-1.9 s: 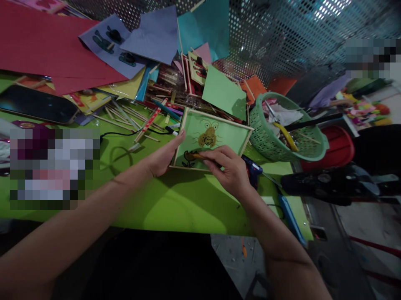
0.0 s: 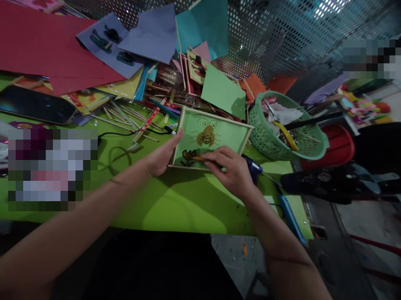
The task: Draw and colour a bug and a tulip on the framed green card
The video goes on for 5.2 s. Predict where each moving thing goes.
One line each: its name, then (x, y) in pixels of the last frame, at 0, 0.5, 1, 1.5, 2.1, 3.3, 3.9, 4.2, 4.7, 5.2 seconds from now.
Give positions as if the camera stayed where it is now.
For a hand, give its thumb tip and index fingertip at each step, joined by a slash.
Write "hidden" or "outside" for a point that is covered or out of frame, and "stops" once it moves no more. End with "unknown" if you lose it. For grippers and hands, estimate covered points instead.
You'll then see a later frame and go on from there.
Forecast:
green card with wooden stick frame: (209, 139) (209, 140) (209, 140) (210, 139) (209, 138) (201, 133) stops
left hand: (184, 129)/(197, 133) (184, 129)/(200, 135) (184, 128)/(201, 136) (184, 129)/(202, 137) (183, 128)/(200, 138) (180, 127)/(191, 131) (178, 125)/(191, 130) (177, 125)/(188, 131) (177, 125)/(191, 128) (176, 123)/(188, 125)

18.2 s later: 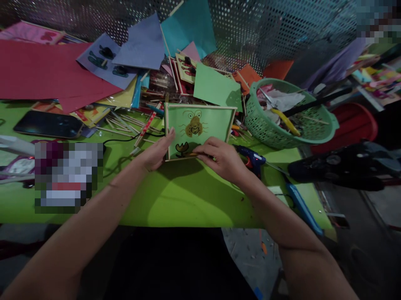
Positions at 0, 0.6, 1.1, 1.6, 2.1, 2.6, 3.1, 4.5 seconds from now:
green card with wooden stick frame: (199, 132) (198, 133) (199, 132) (193, 128) (186, 124) (186, 127) (189, 142) (183, 178)
orange pencil: (200, 155) (200, 155) (199, 155) (213, 137) (246, 120) (252, 119) (259, 115) (250, 123)
left hand: (175, 127)/(187, 131) (174, 129)/(188, 133) (175, 128)/(187, 131) (166, 122)/(178, 124) (155, 115)/(174, 120) (155, 115)/(173, 122) (163, 128)/(177, 132) (158, 196)/(154, 174)
right hand: (200, 155)/(193, 153) (201, 155)/(195, 153) (200, 155)/(193, 153) (220, 143)/(215, 134) (251, 122)/(244, 115) (256, 121)/(247, 120) (262, 119)/(253, 117) (250, 130)/(252, 110)

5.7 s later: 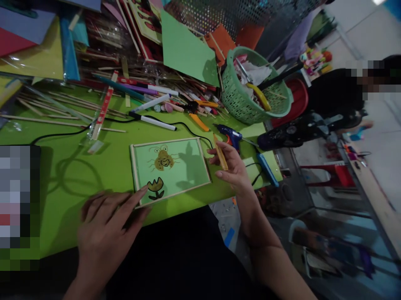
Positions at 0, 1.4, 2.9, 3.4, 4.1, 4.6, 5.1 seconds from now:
orange pencil: (221, 154) (212, 156) (209, 154) stops
left hand: (140, 206)/(148, 186) (204, 203)/(208, 181) stops
right hand: (214, 173)/(219, 143) (201, 156)/(205, 155) stops

